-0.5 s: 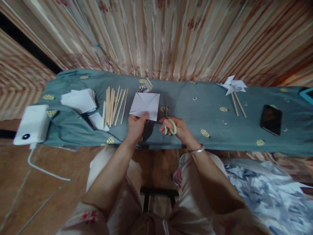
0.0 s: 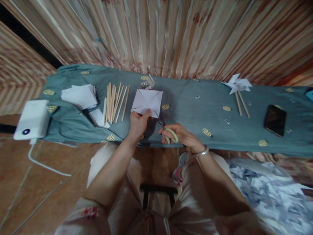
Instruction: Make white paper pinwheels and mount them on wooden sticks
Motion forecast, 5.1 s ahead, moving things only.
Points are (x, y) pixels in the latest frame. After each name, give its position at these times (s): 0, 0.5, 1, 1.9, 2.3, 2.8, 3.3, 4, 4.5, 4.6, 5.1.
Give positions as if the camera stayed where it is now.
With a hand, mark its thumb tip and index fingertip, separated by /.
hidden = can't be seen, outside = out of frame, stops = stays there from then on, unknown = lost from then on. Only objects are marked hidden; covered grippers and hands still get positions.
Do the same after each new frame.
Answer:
white paper square: (147, 103) (148, 103) (149, 104) (149, 104) (151, 105) stops
right hand: (161, 131)/(163, 139) (161, 130)/(164, 139) (161, 131)/(162, 137) (160, 134)/(160, 134) stops

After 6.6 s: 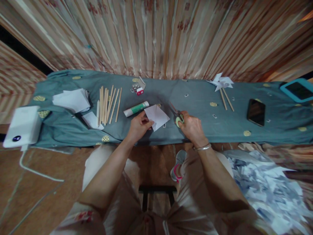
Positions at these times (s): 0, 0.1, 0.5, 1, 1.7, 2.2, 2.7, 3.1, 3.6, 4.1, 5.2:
green and white glue stick: (138, 108) (138, 108) (138, 108) (138, 108) (140, 109) (147, 103) (165, 103) (170, 105) (169, 106) (166, 106) (161, 105)
white glue stick cap: (128, 113) (128, 113) (128, 113) (128, 112) (130, 114) (136, 113) (141, 119) (137, 114) (134, 115) stops
left hand: (156, 123)/(153, 115) (155, 123)/(151, 114) (143, 122)/(142, 118) (132, 116)/(128, 106) (134, 116)/(133, 110) (143, 111)/(144, 109) (148, 116)/(150, 116) (140, 118)/(141, 108) (159, 131)/(161, 123) (160, 133)/(160, 123) (160, 134)/(160, 123)
right hand: (179, 121)/(180, 114) (179, 121)/(181, 113) (179, 120)/(181, 116) (177, 119)/(179, 117) (174, 112)/(175, 112) (150, 108)/(150, 109) (159, 98)/(161, 107) (163, 103)/(165, 108) (160, 109)/(164, 111) (156, 111)/(160, 109) (153, 112)/(158, 108)

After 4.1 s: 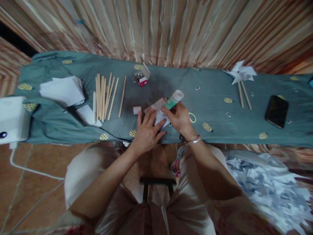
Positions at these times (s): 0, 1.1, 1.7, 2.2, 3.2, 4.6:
green and white glue stick: (173, 101) (168, 100) (166, 100) (163, 102) (169, 105) (170, 100)
right hand: (161, 107)/(165, 104) (158, 108)/(163, 103) (157, 108)/(161, 104) (153, 110)/(158, 104) (158, 113)/(162, 108) (159, 108)/(164, 103)

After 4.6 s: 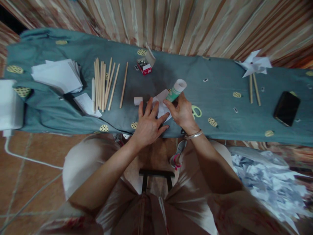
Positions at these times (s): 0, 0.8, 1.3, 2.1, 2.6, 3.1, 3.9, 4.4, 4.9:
green and white glue stick: (176, 91) (171, 92) (171, 94) (175, 94) (175, 92) (173, 91) (186, 93) (197, 90) (188, 92)
white glue stick cap: (138, 101) (138, 101) (138, 101) (138, 101) (138, 101) (138, 101) (138, 101) (139, 94) (154, 101)
right hand: (164, 100)/(169, 94) (160, 101)/(164, 97) (159, 104)/(164, 99) (163, 103)/(167, 98) (163, 101)/(167, 94) (162, 100)/(165, 94) (174, 96)/(178, 100) (195, 86)/(190, 92) (185, 91)/(180, 93)

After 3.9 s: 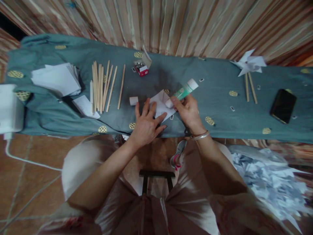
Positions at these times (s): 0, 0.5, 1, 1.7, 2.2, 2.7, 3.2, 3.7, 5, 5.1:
white paper square: (160, 107) (164, 107) (164, 107) (164, 107) (164, 107) (164, 107) (162, 106) (165, 106) (170, 111) (169, 109)
green and white glue stick: (182, 93) (193, 90) (184, 92) (175, 95) (174, 96) (167, 100) (147, 96) stops
white glue stick cap: (134, 101) (136, 96) (150, 101) (156, 102) (157, 103) (152, 107) (138, 102) stops
left hand: (165, 126)/(166, 115) (139, 108)/(139, 90) (150, 108)/(149, 96) (156, 109)/(155, 99) (157, 109)/(156, 99) (158, 111)/(156, 100) (144, 107)/(144, 94) (157, 116)/(159, 115) (160, 122)/(161, 121) (160, 121)/(161, 121)
right hand: (170, 97)/(175, 101) (190, 86)/(186, 92) (180, 91)/(176, 94) (174, 93)/(172, 96) (170, 95)/(169, 98) (161, 101)/(161, 100) (169, 115)/(165, 112) (175, 116)/(171, 110) (167, 126)/(161, 125) (166, 124)/(160, 123)

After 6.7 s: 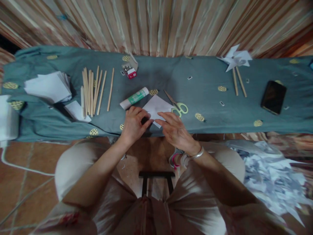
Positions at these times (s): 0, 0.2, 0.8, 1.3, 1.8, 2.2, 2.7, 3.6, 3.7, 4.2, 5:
left hand: (153, 119)/(150, 118) (150, 119)/(147, 117) (144, 114)/(145, 115) (151, 123)/(154, 120) (153, 126)/(155, 122) (152, 125)/(154, 122) (153, 129)/(155, 128) (151, 127)/(155, 125) stops
right hand: (164, 127)/(154, 122) (164, 128)/(154, 123) (164, 129)/(154, 123) (171, 123)/(161, 115) (164, 128)/(158, 121) (162, 130)/(158, 122) (158, 125)/(157, 128) (157, 122)/(158, 124) (158, 122)/(158, 125) (161, 123)/(153, 121) (159, 123)/(152, 122)

